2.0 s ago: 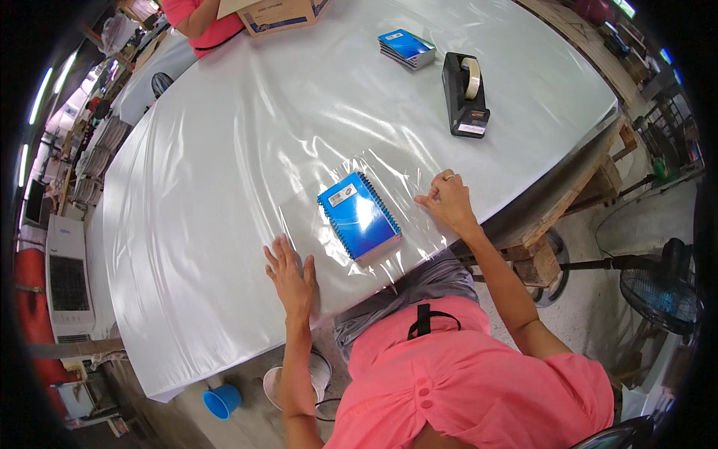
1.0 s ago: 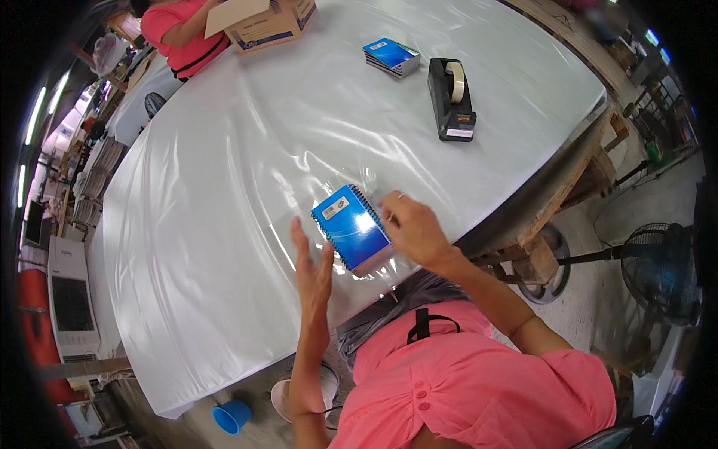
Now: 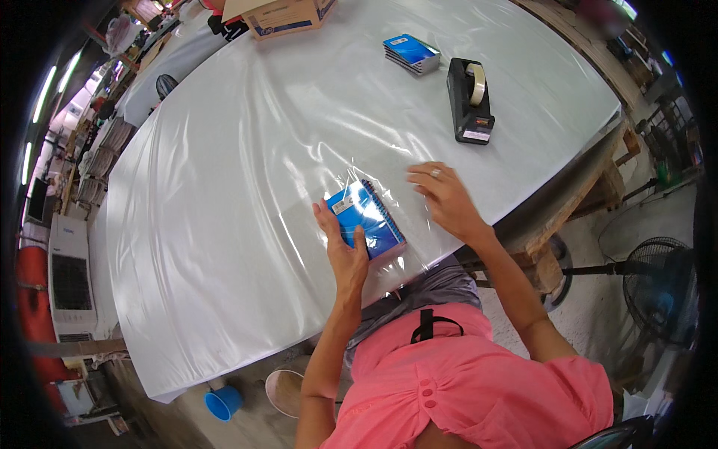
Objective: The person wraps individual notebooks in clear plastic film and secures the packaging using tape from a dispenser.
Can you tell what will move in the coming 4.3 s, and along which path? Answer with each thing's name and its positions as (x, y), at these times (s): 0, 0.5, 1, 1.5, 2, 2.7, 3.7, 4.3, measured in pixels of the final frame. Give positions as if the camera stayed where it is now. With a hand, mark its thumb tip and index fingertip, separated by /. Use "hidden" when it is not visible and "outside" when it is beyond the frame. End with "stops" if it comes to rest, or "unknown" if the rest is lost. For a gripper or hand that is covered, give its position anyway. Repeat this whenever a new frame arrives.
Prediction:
clear plastic film sheet: (374, 222) (366, 214) (359, 229) (358, 228) (353, 231) (342, 241) (336, 237) (355, 230)
left hand: (358, 227)/(320, 200) (358, 228)/(323, 198) (355, 235)/(319, 204) (359, 231)/(319, 205) (350, 239)/(307, 216) (333, 299)/(307, 281) (289, 255)/(267, 246) (336, 235)/(376, 215)
right hand: (417, 193)/(410, 179) (334, 152)/(338, 150) (394, 233)/(384, 220) (390, 252)/(374, 238) (387, 256)/(373, 242) (371, 258)/(365, 244) (357, 235)/(364, 234) (356, 236)/(360, 232)

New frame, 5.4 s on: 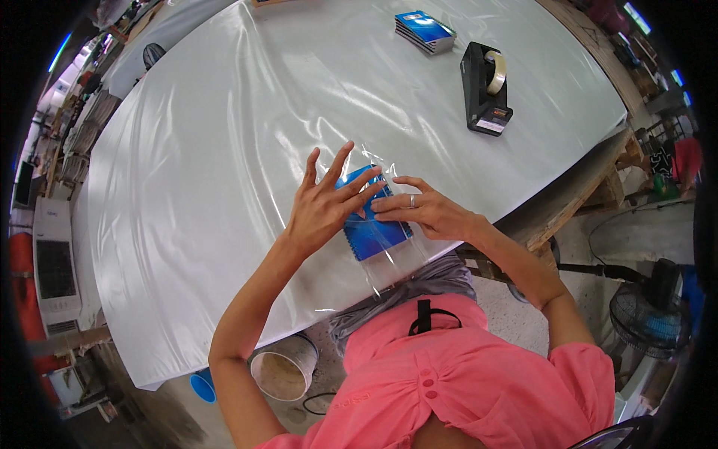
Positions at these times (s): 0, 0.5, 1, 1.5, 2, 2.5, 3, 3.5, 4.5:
left hand: (358, 207)/(382, 184) (366, 204)/(386, 184) (356, 199)/(392, 137) (354, 204)/(389, 130) (355, 204)/(385, 128) (361, 202)/(381, 125) (362, 207)/(379, 130) (386, 202)/(395, 135) (372, 204)/(397, 154)
right hand: (407, 217)/(380, 222) (410, 220)/(378, 227) (411, 241)/(388, 241) (499, 95)/(503, 100) (486, 125)/(488, 129) (373, 210)/(388, 204) (379, 212)/(394, 200) (389, 219)/(402, 208) (395, 211)/(402, 204)

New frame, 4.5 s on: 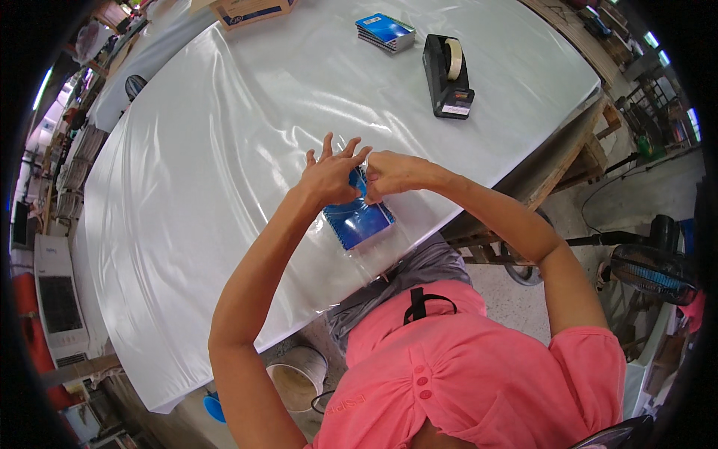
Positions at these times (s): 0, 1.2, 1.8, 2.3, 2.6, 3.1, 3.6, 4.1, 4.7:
stack of blue spiral notebooks: (356, 210) (352, 206) (350, 204) (348, 207) (340, 220) (340, 207) stops
clear plastic film sheet: (358, 216) (352, 207) (350, 207) (348, 209) (340, 219) (341, 210) stops
left hand: (352, 200)/(370, 150) (317, 190)/(307, 184) (334, 198)/(302, 184) (346, 211)/(303, 191) (339, 234)/(290, 194) (367, 233)/(296, 181) (329, 249)/(302, 219) (328, 242)/(325, 209) (326, 242)/(324, 209)
right hand: (373, 202)/(379, 195) (368, 206)/(371, 191) (355, 202)/(353, 174) (365, 198)/(364, 177) (370, 238)/(364, 170) (355, 235)/(350, 171) (363, 233)/(350, 200) (358, 232)/(346, 203) (359, 225)/(358, 203)

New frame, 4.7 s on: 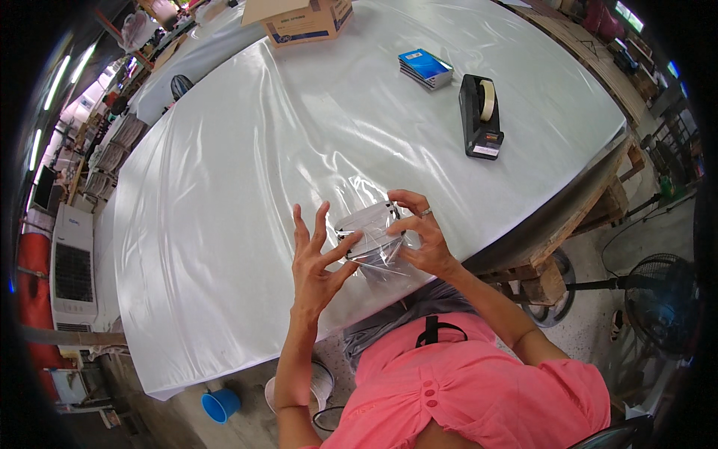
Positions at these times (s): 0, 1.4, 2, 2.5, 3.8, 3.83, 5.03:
left hand: (355, 263)/(357, 232) (359, 239)/(356, 210) (354, 215)/(322, 176) (330, 242)/(323, 218) (346, 232)/(350, 220) (350, 231)/(353, 217) (365, 261)/(373, 222)
right hand: (387, 251)/(389, 231) (378, 234)/(377, 223) (377, 233)/(378, 223) (374, 234)/(377, 226) (373, 226)/(362, 213) (375, 226)/(363, 212) (392, 247)/(373, 244)

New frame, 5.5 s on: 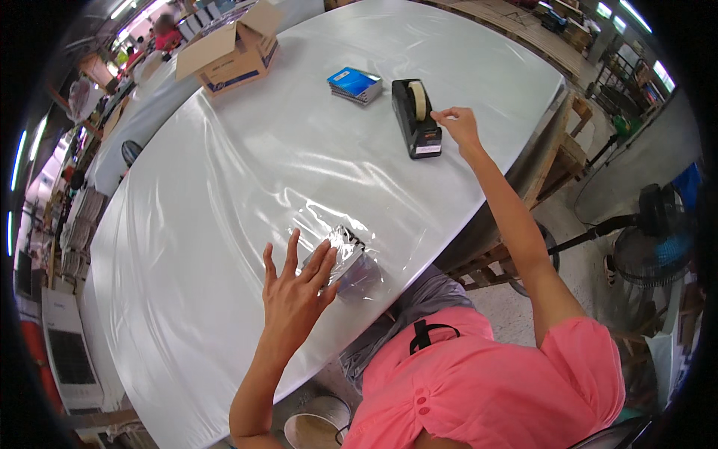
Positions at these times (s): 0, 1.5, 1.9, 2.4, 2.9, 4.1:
clear plastic film sheet: (346, 264) (340, 261) (342, 262) (342, 264) (334, 270) (333, 256)
left hand: (333, 285)/(333, 253) (336, 287)/(335, 253) (335, 286)/(335, 249) (341, 257)/(333, 230) (357, 244)/(335, 191) (346, 275)/(278, 230)
right hand: (430, 112)/(436, 113) (343, 268)/(356, 278) (353, 274)/(358, 277) (347, 274)/(354, 275) (347, 306)/(363, 299) (362, 275)/(334, 218)

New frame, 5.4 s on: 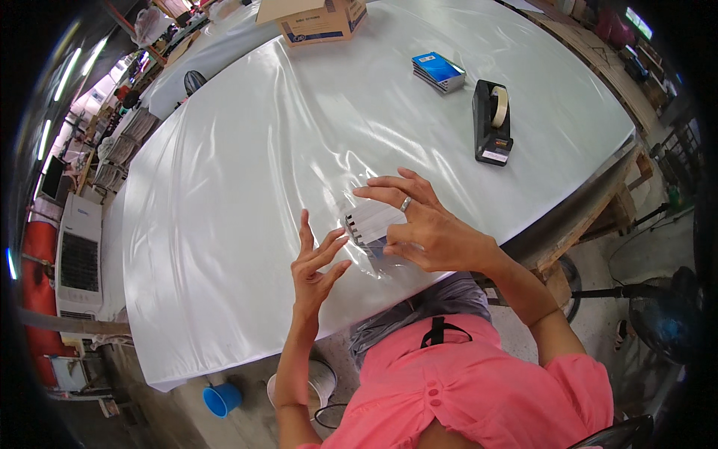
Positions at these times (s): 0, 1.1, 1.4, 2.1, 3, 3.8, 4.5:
left hand: (351, 261)/(342, 235) (377, 246)/(376, 221) (374, 235)/(372, 214) (373, 195)/(368, 172) (365, 247)/(341, 203) (377, 240)/(373, 220) (369, 216)/(368, 198)
right hand: (392, 257)/(398, 248) (396, 236)/(391, 224) (392, 231)/(390, 222) (383, 222)/(389, 189) (402, 252)/(389, 215) (388, 230)/(388, 220) (385, 215)/(386, 194)

